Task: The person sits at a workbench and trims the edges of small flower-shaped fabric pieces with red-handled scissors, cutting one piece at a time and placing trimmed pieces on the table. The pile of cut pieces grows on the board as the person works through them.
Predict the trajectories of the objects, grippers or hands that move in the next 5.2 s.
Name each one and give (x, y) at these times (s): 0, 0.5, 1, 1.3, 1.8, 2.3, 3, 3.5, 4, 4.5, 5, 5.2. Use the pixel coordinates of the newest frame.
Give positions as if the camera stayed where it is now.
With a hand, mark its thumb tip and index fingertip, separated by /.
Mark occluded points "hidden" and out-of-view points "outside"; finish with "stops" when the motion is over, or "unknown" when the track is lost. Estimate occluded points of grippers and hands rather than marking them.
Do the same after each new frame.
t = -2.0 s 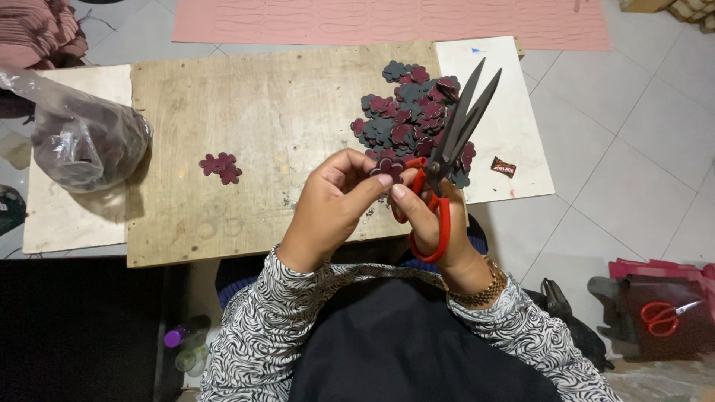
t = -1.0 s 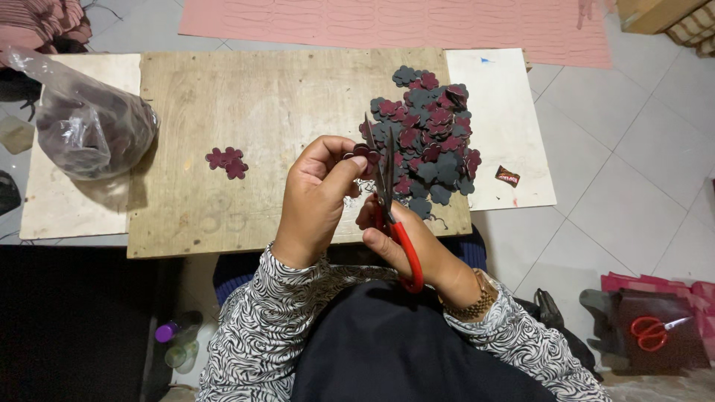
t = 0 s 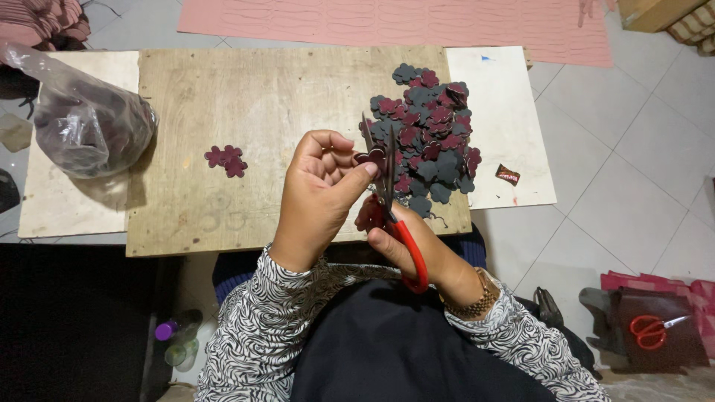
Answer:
large red-handled scissors: (385, 208) (387, 206) (389, 208) (393, 204) (400, 199) (457, 169) (475, 172) (420, 189) (387, 207) (390, 199) stops
maroon fabric flower piece: (371, 161) (369, 167) (369, 155) (377, 156) (374, 161) (389, 196) (393, 180) (381, 163) (367, 144) (379, 146) stops
left hand: (368, 167)/(350, 147) (365, 169)/(351, 148) (366, 163)/(347, 133) (374, 164)/(349, 136) (370, 166)/(352, 139) (384, 194)/(376, 163) (386, 189)/(386, 197) (371, 169)/(375, 180) (362, 157)/(367, 164) (375, 161)/(376, 169) (379, 161)/(381, 170) (372, 160)/(377, 169)
right hand: (373, 238)/(361, 221) (383, 230)/(363, 230) (373, 236)/(363, 222) (373, 231)/(364, 206) (391, 226)/(370, 225) (405, 192)/(407, 184) (423, 189)/(420, 183) (392, 217)/(385, 221) (359, 239)/(363, 222) (374, 222)/(366, 203) (378, 218)/(367, 204) (382, 225)/(369, 212)

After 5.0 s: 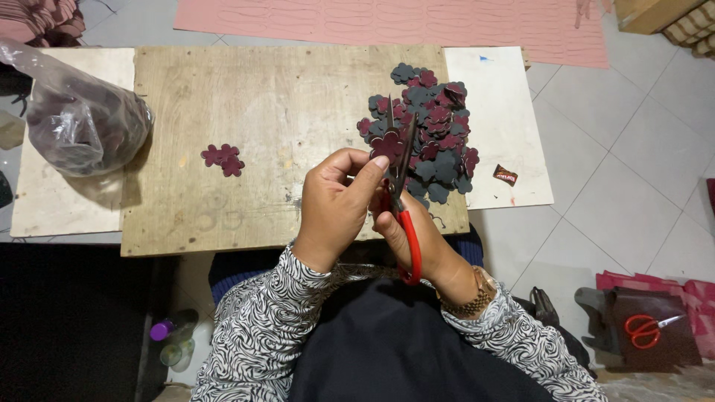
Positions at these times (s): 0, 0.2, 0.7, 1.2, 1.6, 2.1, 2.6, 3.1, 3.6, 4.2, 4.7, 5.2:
large red-handled scissors: (395, 197) (395, 197) (393, 209) (392, 213) (390, 212) (392, 207) (391, 210) (397, 207) (401, 204) (402, 200) (398, 200) (396, 205)
maroon fabric flower piece: (387, 147) (382, 150) (371, 165) (372, 172) (367, 174) (367, 170) (374, 174) (377, 169) (383, 160) (381, 158) (373, 161) (369, 165)
left hand: (382, 160)/(383, 169) (375, 160)/(380, 168) (365, 173)/(368, 179) (364, 182)/(359, 191) (364, 179)/(355, 192) (363, 176)/(360, 185) (367, 183)/(366, 188) (375, 179)/(372, 192) (382, 172)/(377, 187) (382, 170)/(375, 185) (372, 173)/(367, 187) (367, 180)/(364, 186)
right hand: (381, 218)/(369, 204) (385, 225)/(370, 211) (391, 244)/(376, 232) (394, 249)/(389, 243) (397, 245)/(390, 242) (404, 240)/(396, 243) (397, 246)/(386, 241) (407, 246)/(379, 238) (402, 242)/(386, 223) (405, 238)/(390, 227) (409, 241)/(398, 235) (409, 245)/(402, 242)

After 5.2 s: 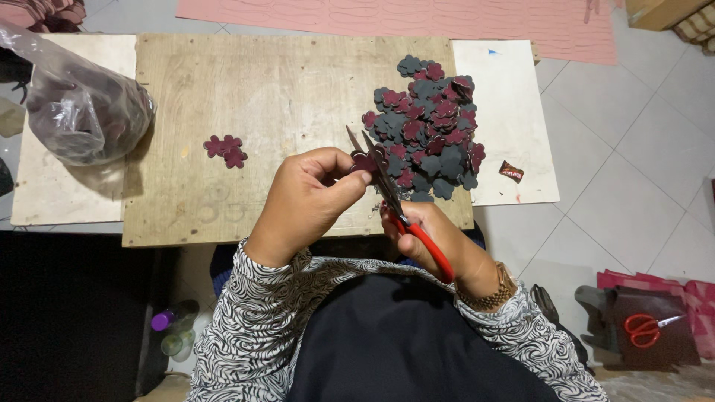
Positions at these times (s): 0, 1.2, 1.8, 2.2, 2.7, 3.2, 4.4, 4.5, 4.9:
large red-handled scissors: (393, 203) (404, 200) (437, 180) (448, 173) (456, 173) (402, 200) (395, 205) stops
maroon fabric flower piece: (366, 163) (374, 159) (388, 181) (392, 175) (389, 176) (378, 157) (381, 172) stops
left hand: (364, 177)/(361, 184) (368, 168)/(362, 161) (389, 185)/(392, 184) (388, 177)/(397, 181) (384, 170)/(392, 170) (369, 164)/(370, 156) (378, 178)/(372, 175) stops
right hand: (405, 243)/(399, 240) (414, 236)/(375, 223) (396, 196)/(391, 185) (408, 188)/(393, 196) (420, 187)/(408, 192) (380, 239)/(376, 210) (387, 241)/(376, 218) (392, 241)/(378, 220) (395, 240)/(388, 227)

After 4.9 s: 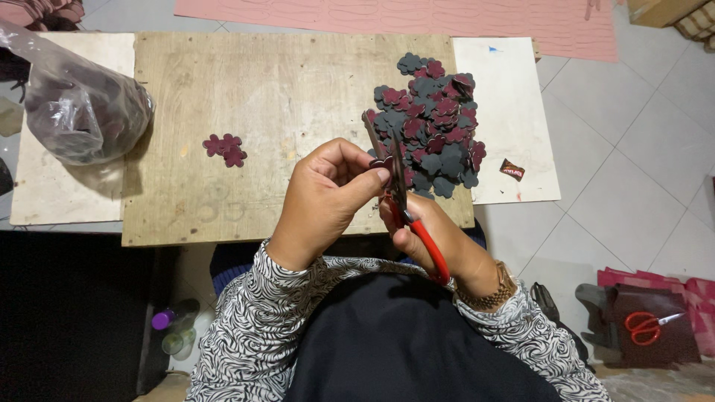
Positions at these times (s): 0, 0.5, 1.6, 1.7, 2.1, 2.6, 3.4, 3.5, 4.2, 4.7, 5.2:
maroon fabric flower piece: (383, 169) (392, 176) (397, 186) (397, 185) (400, 179) (401, 177) (397, 181) (397, 182) (396, 175) (396, 174) (383, 171)
left hand: (380, 173)/(373, 171) (387, 176)/(384, 174) (389, 183)/(388, 183) (390, 182)/(386, 182) (391, 178)/(387, 181) (392, 174)/(388, 178) (388, 176)/(385, 174) (389, 178)/(385, 174) (387, 174)/(388, 172) (387, 171)/(386, 167) (376, 165)/(374, 162)
right hand: (400, 237)/(392, 225) (410, 242)/(386, 231) (406, 246)/(390, 229) (407, 245)/(390, 228) (402, 241)/(385, 222) (399, 235)/(381, 224) (411, 240)/(384, 233) (412, 238)/(390, 237) (409, 233)/(393, 236) (405, 228)/(387, 237) (401, 212)/(386, 219)

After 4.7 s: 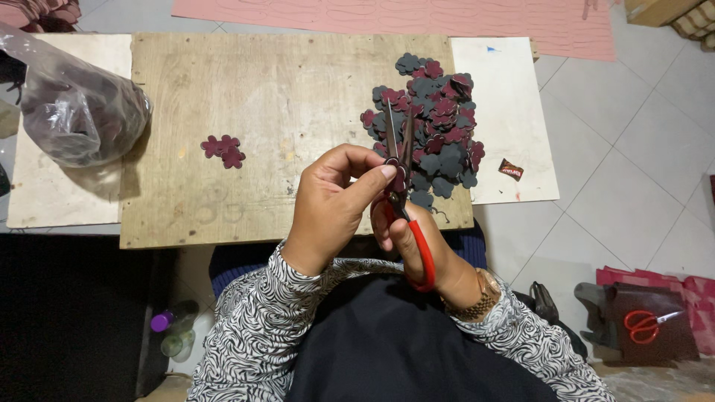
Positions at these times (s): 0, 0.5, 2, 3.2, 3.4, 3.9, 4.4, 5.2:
large red-handled scissors: (398, 199) (402, 190) (439, 177) (386, 203) (390, 201) (391, 203) (393, 198) (393, 197)
maroon fabric flower piece: (394, 174) (382, 171) (371, 155) (360, 157) (364, 157) (377, 153) stops
left hand: (386, 171)/(385, 167) (375, 165)/(373, 162) (369, 159)/(361, 161) (364, 153)/(364, 143) (362, 160)/(369, 144) (372, 159)/(366, 139) (380, 159)/(364, 143) (375, 160)/(356, 139)
right hand: (404, 227)/(386, 236) (400, 212)/(385, 218) (400, 203)/(399, 194) (368, 239)/(363, 219) (370, 237)/(366, 214) (372, 238)/(366, 217) (387, 225)/(368, 215) (393, 225)/(379, 227)

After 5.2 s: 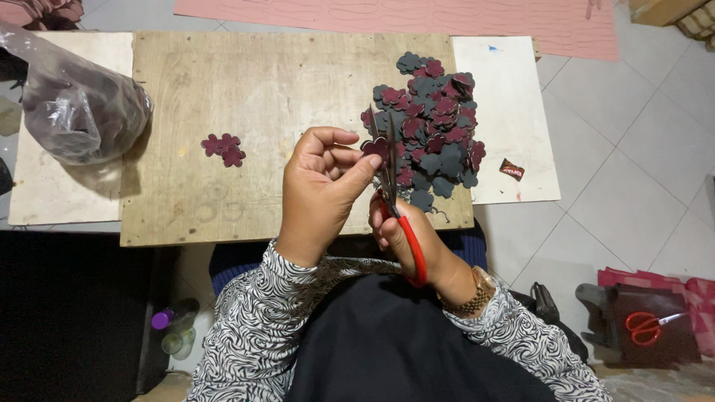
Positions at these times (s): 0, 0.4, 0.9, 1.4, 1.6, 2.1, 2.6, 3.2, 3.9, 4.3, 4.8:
maroon fabric flower piece: (377, 152) (369, 154) (375, 160) (388, 171) (389, 173) (387, 177) (379, 184) (383, 186) stops
left hand: (373, 161)/(354, 140) (366, 162)/(347, 135) (371, 169)/(360, 145) (384, 173)/(380, 169) (384, 175)/(381, 171) (381, 177)/(384, 176) (377, 180)/(376, 180) (380, 183)/(377, 186) (379, 179)/(380, 181) stops
right hand: (390, 225)/(376, 227) (387, 227)/(376, 232) (392, 230)/(373, 229) (409, 238)/(374, 231) (411, 237)/(377, 233) (406, 238)/(369, 223) (397, 242)/(377, 230) (405, 245)/(376, 237) (410, 246)/(369, 227) (401, 241)/(379, 230) (399, 236)/(378, 227)

